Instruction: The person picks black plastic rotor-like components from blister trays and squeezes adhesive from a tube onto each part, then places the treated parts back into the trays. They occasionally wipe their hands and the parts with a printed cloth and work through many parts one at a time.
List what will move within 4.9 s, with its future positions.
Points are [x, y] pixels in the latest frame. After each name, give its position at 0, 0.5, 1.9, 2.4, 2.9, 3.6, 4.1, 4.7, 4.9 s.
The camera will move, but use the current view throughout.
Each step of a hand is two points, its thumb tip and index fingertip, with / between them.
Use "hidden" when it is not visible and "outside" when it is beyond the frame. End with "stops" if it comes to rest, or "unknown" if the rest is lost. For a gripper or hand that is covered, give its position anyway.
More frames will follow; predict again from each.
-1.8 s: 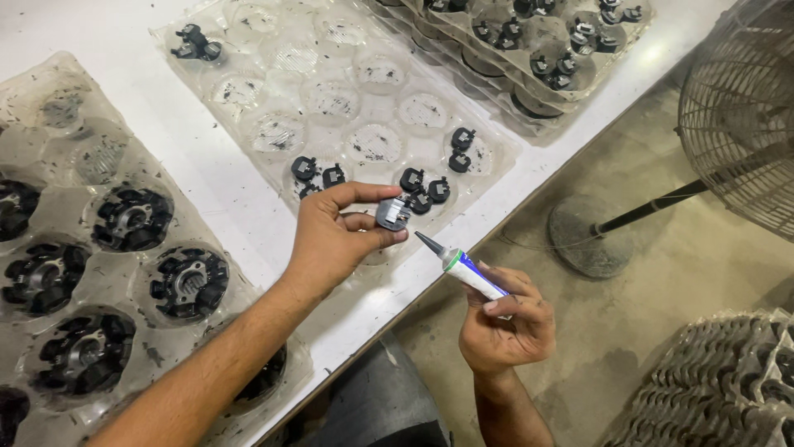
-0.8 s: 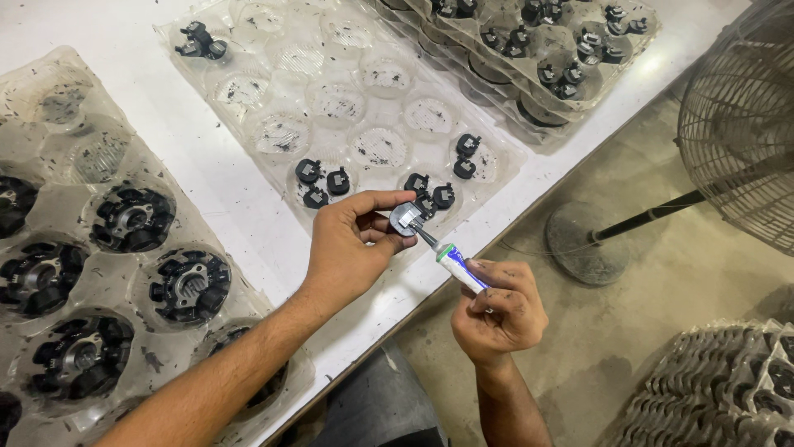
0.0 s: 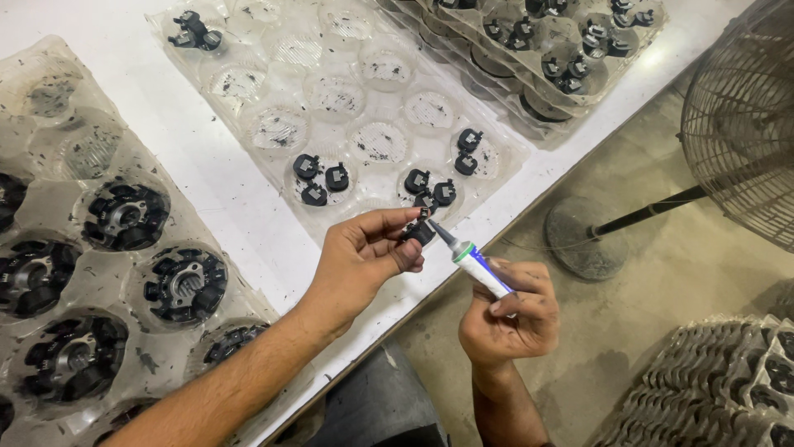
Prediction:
white and blue adhesive tube: [480, 269] [479, 276] [511, 277] [428, 310] [444, 324] [420, 276] [360, 306] [339, 314] [338, 312]
small black plastic part: [421, 231] [423, 240] [472, 141] [463, 140] stops
small black plastic part: hidden hidden hidden hidden [222, 55] [268, 219] [259, 258] [255, 266] [255, 268]
left hand: [417, 249]/[422, 213] [416, 250]/[430, 226] [473, 157]/[467, 135] unknown
right hand: [482, 270]/[503, 300] [487, 276]/[504, 309] [508, 285]/[527, 307] [420, 313]/[445, 333] [434, 321]/[458, 345] [409, 286]/[435, 298] [368, 309]/[386, 333] [351, 319]/[364, 341] [352, 319]/[367, 342]

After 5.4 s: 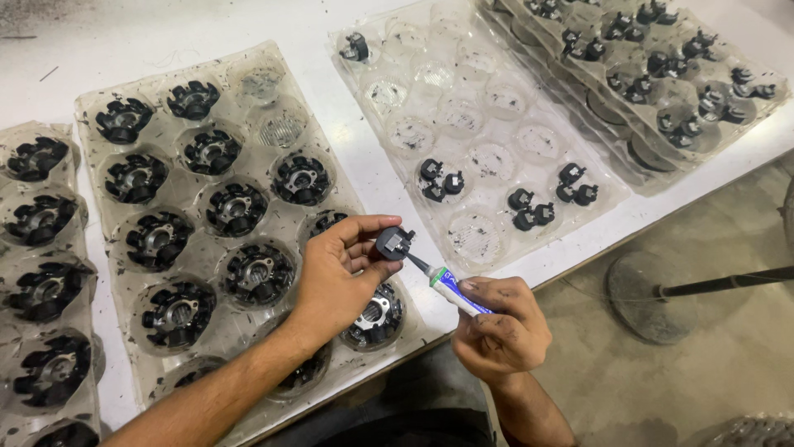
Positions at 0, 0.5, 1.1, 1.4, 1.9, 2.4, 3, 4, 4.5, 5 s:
white and blue adhesive tube: [458, 293] [448, 290] [468, 285] [459, 287] [457, 287] [566, 286] [575, 317] [501, 322] [501, 291] [538, 292]
small black plastic part: [393, 243] [383, 240] [397, 256] [398, 259] [397, 260] [434, 189] [490, 152] stops
small black plastic part: hidden hidden hidden hidden hidden hidden hidden hidden [409, 117] [437, 227]
left hand: [393, 267]/[398, 224] [390, 265]/[389, 221] [399, 271]/[407, 241] [397, 274]/[407, 244] [391, 272]/[406, 247] [431, 213]/[421, 182] [470, 166]/[471, 153] [350, 69]/[349, 58] [416, 135]/[409, 109] [442, 245]/[433, 207]
right hand: [465, 301]/[482, 320] [459, 298]/[474, 318] [462, 282]/[487, 313] [461, 285]/[484, 315] [463, 293]/[484, 317] [556, 289]/[587, 315] [566, 321]/[588, 342] [486, 317]/[509, 338] [494, 293]/[511, 310] [527, 299]/[564, 316]

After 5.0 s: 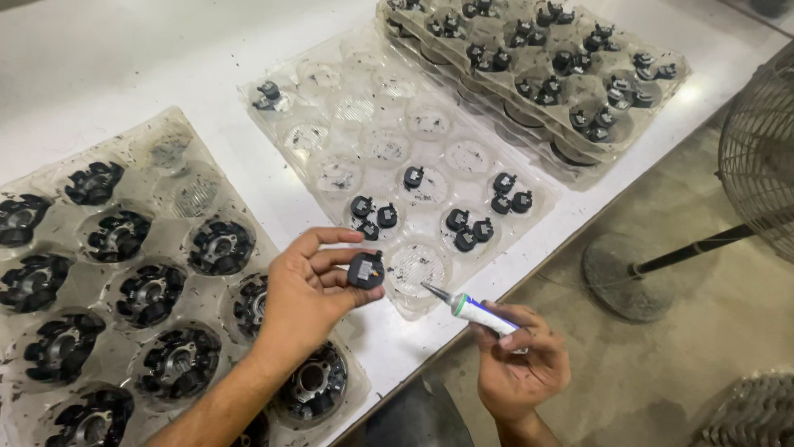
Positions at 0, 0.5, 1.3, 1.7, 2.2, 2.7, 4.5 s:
white and blue adhesive tube: [483, 317] [450, 329] [454, 329] [454, 325] [458, 328] [456, 327] [430, 371]
small black plastic part: [365, 271] [374, 283] [383, 287] [381, 288] [395, 300] [393, 301] [431, 193]
left hand: [373, 289]/[357, 250] [380, 305]/[381, 262] [388, 310]/[389, 266] [390, 310]/[389, 266] [397, 319]/[403, 285] [393, 314]/[403, 288] [290, 146]/[283, 143]
right hand: [474, 326]/[511, 339] [448, 333]/[474, 353] [462, 335]/[477, 360] [464, 335]/[477, 354] [462, 324]/[482, 358] [462, 327]/[482, 356] [414, 373]/[446, 387]

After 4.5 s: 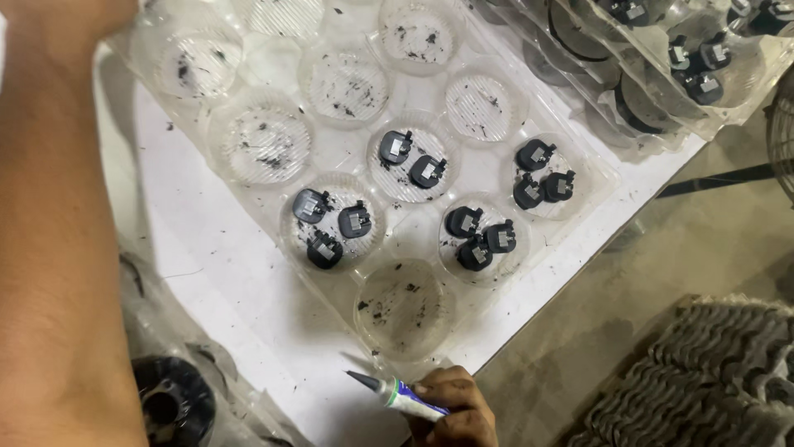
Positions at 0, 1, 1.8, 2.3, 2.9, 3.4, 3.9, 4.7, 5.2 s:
white and blue adhesive tube: [414, 402] [416, 372] [448, 417] outside outside outside outside outside [449, 343]
small black plastic part: hidden hidden outside outside outside outside outside outside [310, 289]
left hand: [176, 56]/[162, 50] [362, 238]/[326, 212] [315, 425]/[296, 349] [322, 426]/[313, 364] [333, 426]/[323, 362] [332, 423]/[316, 359] outside/[353, 385] outside/[361, 397] [324, 298]/[299, 242]
right hand: [394, 405]/[435, 426] [407, 377]/[441, 400] [437, 430]/outside outside outside outside outside outside [442, 352]/[472, 375]

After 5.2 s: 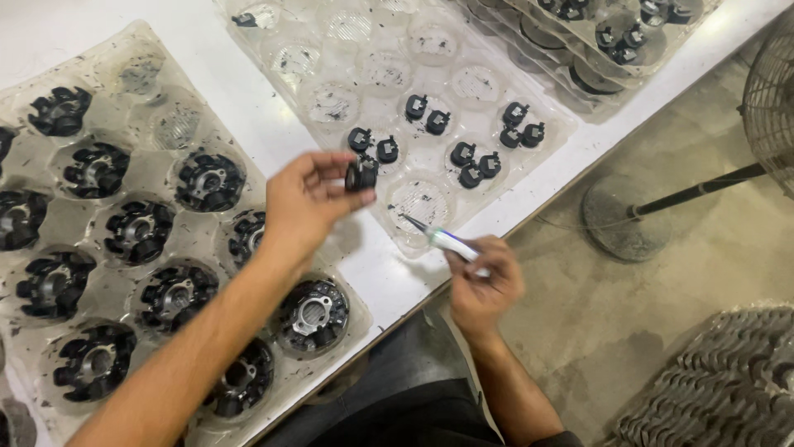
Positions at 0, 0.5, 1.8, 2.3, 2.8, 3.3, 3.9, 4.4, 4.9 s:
white and blue adhesive tube: [455, 246] [429, 250] [445, 309] [434, 320] [445, 273] [473, 224] [464, 245] [456, 259] [456, 262]
small black plastic part: [361, 174] hidden [417, 127] stops
small black plastic part: [244, 20] [244, 20] [244, 20] [229, 29] [360, 155] [371, 195] [394, 204] [386, 208] [386, 212]
left hand: [367, 200]/[353, 163] [420, 139]/[388, 125] [431, 301]/[438, 299] [254, 44]/[251, 25] [345, 178]/[359, 155] [382, 214]/[375, 179] [396, 228]/[401, 180] [386, 228]/[389, 183] [387, 235]/[392, 188]
right hand: [450, 255]/[472, 268] [425, 257]/[444, 271] [433, 312]/[460, 325] [426, 316]/[457, 330] [439, 278]/[458, 289] [464, 235]/[491, 243] [456, 246]/[484, 270] [452, 255]/[474, 287] [457, 270]/[479, 292]

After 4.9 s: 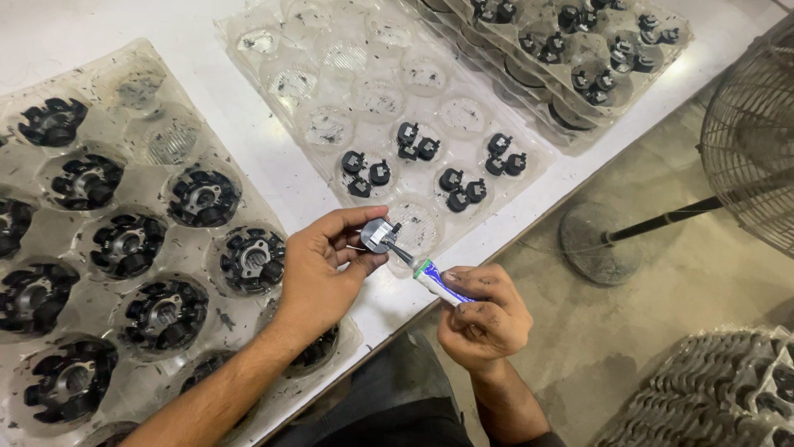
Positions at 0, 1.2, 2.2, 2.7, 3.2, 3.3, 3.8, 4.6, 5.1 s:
white and blue adhesive tube: [443, 284] [452, 287] [483, 276] [544, 275] [511, 281] [494, 280] [374, 234] outside outside
small black plastic part: [378, 235] [396, 256] [393, 238] [402, 212] [399, 215] [397, 215] [364, 215] hidden hidden
left hand: [377, 257]/[383, 212] [397, 275]/[400, 239] [394, 257]/[393, 219] [397, 224]/[400, 204] [394, 237]/[398, 206] [395, 236]/[405, 202] [206, 238]/[203, 217] outside outside
right hand: [444, 292]/[465, 314] [458, 284]/[474, 317] [473, 282]/[503, 302] [533, 277]/[563, 305] [501, 282]/[530, 308] [484, 283]/[516, 306] [372, 238]/[405, 247] outside outside

